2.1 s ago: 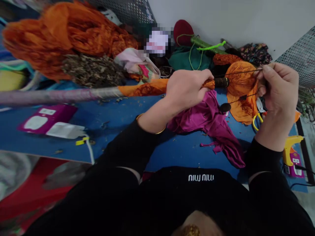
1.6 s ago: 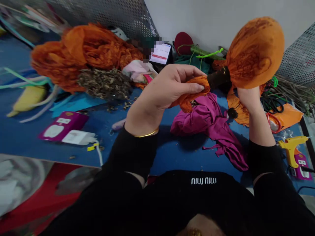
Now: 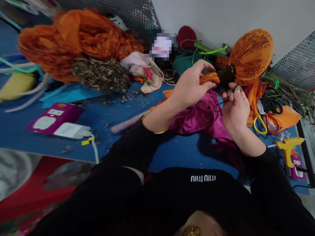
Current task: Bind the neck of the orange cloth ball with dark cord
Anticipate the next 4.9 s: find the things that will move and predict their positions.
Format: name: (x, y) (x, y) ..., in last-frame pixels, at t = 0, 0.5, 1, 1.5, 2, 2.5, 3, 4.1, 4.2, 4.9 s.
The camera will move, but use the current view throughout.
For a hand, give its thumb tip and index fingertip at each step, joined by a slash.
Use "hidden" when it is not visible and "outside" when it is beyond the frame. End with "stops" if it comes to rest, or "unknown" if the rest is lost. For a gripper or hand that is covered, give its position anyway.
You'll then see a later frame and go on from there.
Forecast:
stick with orange cloth ball head: (211, 79) (214, 88) (216, 86) (210, 89) (208, 90) (208, 90) (218, 86) (211, 85) (211, 85) (202, 76)
dark cord with small wound ball: (224, 102) (224, 104) (231, 82) (225, 84) (224, 87) (224, 86) (234, 80) (221, 92) (221, 92) (223, 102)
left hand: (213, 87)/(215, 74) (203, 103)/(202, 99) (226, 90)/(220, 84) (208, 101)/(207, 100) (205, 97)/(202, 97) (206, 97)/(204, 93) (211, 90)/(214, 76) (208, 91)/(217, 79) (208, 90)/(216, 80) (201, 82)/(207, 72)
right hand: (236, 84)/(226, 85) (227, 77)/(222, 85) (222, 78)/(214, 80) (217, 81)/(213, 85) (217, 80)/(218, 92) (219, 81)/(222, 94) (229, 76)/(229, 91) (216, 87)/(228, 104) (215, 88)/(227, 104) (234, 74)/(220, 80)

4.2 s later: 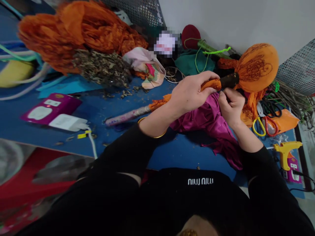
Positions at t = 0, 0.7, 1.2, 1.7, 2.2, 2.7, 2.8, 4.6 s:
stick with orange cloth ball head: (213, 85) (204, 76) (204, 77) (209, 93) (212, 98) (215, 98) (216, 99) (208, 81)
dark cord with small wound ball: (222, 92) (224, 102) (210, 97) (235, 115) (236, 114) (234, 115) (234, 116) (229, 113)
left hand: (210, 90)/(219, 80) (204, 81)/(210, 72) (205, 82)/(209, 74) (208, 97)/(212, 92) (211, 102)/(214, 100) (209, 102)/(212, 97) (209, 102)/(214, 96) (207, 86)/(215, 80)
right hand: (218, 87)/(228, 105) (237, 75)/(222, 80) (208, 101)/(203, 104) (236, 91)/(225, 95) (237, 89)/(223, 92) (230, 79)/(219, 85) (230, 80)/(219, 86) (218, 88)/(214, 90)

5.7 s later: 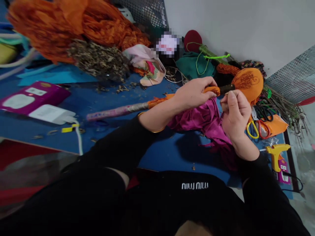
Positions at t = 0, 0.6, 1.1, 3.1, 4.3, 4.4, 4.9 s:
stick with orange cloth ball head: (213, 90) (211, 96) (212, 98) (211, 89) (214, 89) (214, 90) (212, 93)
dark cord with small wound ball: (224, 96) (231, 116) (231, 118) (226, 105) (228, 99) (225, 100) (227, 103)
left hand: (212, 94)/(215, 91) (212, 100)/(213, 98) (212, 102)/(211, 99) (214, 94)/(221, 89) (214, 93)/(217, 87) (213, 93)/(216, 88) (211, 97)/(214, 92)
right hand: (232, 91)/(223, 104) (233, 89)/(223, 95) (230, 85)/(224, 95) (219, 89)/(217, 87) (235, 93)/(225, 108) (233, 95)/(223, 109) (238, 88)/(226, 97)

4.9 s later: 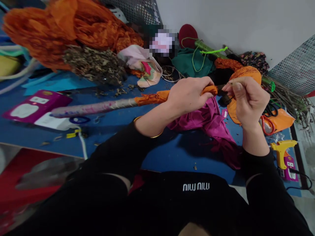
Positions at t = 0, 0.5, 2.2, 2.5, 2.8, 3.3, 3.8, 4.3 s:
stick with orange cloth ball head: (210, 90) (213, 95) (206, 89) (200, 76) (201, 78) (209, 83) (208, 86) (210, 94)
dark cord with small wound ball: (224, 100) (225, 99) hidden (219, 83) (211, 100) (220, 95) (222, 103) (226, 103)
left hand: (209, 94)/(212, 89) (207, 98)/(209, 92) (206, 94)/(216, 87) (203, 81)/(210, 72) (202, 84)/(212, 76) (210, 88)/(213, 80) (209, 90)/(211, 85) (210, 97)/(212, 92)

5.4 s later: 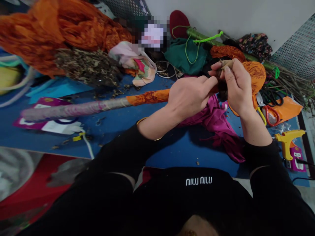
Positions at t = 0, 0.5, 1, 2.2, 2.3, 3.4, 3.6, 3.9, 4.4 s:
stick with orange cloth ball head: (214, 88) (203, 82) (195, 69) (204, 78) (205, 79) (205, 83) (204, 83) (203, 81) (206, 88)
dark cord with small wound ball: (223, 95) (224, 94) (222, 95) (209, 88) (209, 89) (222, 94) stops
left hand: (209, 90)/(214, 87) (201, 87)/(206, 79) (198, 76)/(202, 69) (203, 84)/(208, 77) (203, 85)/(209, 79) (205, 90)/(208, 88) (204, 89)/(208, 87) (203, 88)/(208, 83) (204, 93)/(210, 89)
right hand: (224, 63)/(221, 79) (262, 48)/(260, 63) (204, 88)/(203, 77) (212, 82)/(210, 100) (210, 85)/(207, 102) (230, 70)/(223, 83) (232, 68)/(226, 83) (240, 63)/(230, 77) (225, 66)/(220, 83)

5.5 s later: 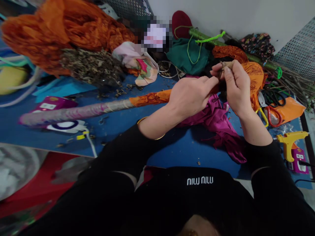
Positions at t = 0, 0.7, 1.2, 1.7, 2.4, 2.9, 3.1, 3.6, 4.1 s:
stick with orange cloth ball head: (214, 88) (204, 89) (195, 66) (200, 71) (209, 78) (208, 83) (209, 86) (215, 88) (212, 85)
dark cord with small wound ball: (223, 96) (224, 95) (224, 95) (207, 87) (209, 94) (224, 96) stops
left hand: (210, 91)/(215, 85) (201, 92)/(211, 86) (199, 74)/(205, 64) (202, 77)/(211, 70) (207, 83)/(214, 75) (207, 88)/(213, 81) (208, 92)/(213, 84) (207, 91)/(216, 80) (206, 88)/(213, 82)
right hand: (225, 65)/(219, 77) (262, 50)/(260, 62) (216, 77)/(210, 70) (214, 93)/(208, 101) (211, 95)/(208, 109) (242, 63)/(230, 81) (238, 61)/(229, 79) (221, 65)/(220, 76) (230, 60)/(229, 80)

